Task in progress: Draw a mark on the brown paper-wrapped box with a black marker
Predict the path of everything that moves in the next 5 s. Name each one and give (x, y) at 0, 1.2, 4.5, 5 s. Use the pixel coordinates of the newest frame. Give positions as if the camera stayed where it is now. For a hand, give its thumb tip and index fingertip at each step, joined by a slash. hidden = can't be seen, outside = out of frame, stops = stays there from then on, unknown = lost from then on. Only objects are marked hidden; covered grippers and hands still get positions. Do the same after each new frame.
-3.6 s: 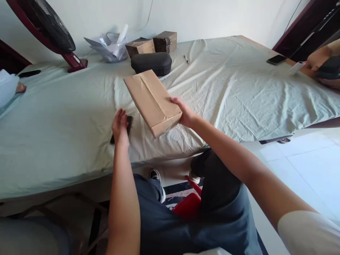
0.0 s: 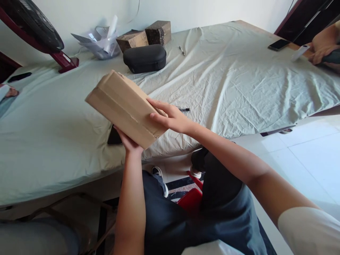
brown paper-wrapped box: (127, 110) (144, 104) (134, 109) (143, 108)
black marker: (183, 110) hidden (185, 106) (181, 90)
left hand: (117, 119)/(137, 111) (124, 130)/(134, 115) (139, 122)/(109, 106) (145, 124)/(116, 103)
right hand: (147, 118)/(140, 102) (162, 119)/(159, 88) (185, 109)/(180, 103) (168, 85)/(170, 78)

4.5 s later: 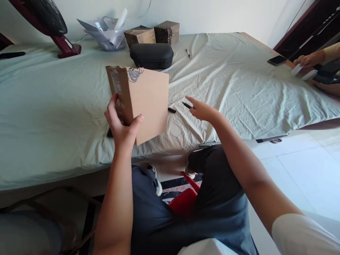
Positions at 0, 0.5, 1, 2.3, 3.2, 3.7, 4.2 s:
brown paper-wrapped box: (141, 103) (149, 103) (158, 109) (154, 110) (142, 105) (139, 104) (138, 104)
black marker: (189, 106) (199, 87) (172, 99) (204, 73) (183, 106) (186, 119) (183, 117)
left hand: (144, 117)/(115, 96) (150, 119)/(123, 95) (153, 121)/(129, 97) (149, 121)/(126, 100) (137, 118)/(114, 98) (135, 115)/(112, 98) (134, 116)/(111, 99)
right hand: (189, 109)/(184, 103) (187, 81)/(184, 75) (156, 94)/(151, 89) (217, 54)/(197, 65) (181, 108)/(180, 103) (185, 124)/(180, 118) (181, 121)/(177, 114)

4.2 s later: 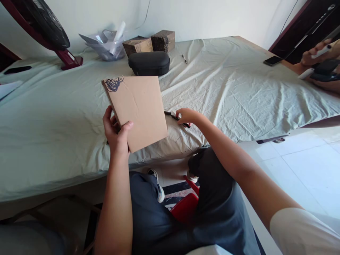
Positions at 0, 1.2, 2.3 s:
black marker: (181, 121) hidden (179, 106)
right hand: (179, 125)/(175, 119) (164, 110)/(164, 111) (157, 101)/(166, 111)

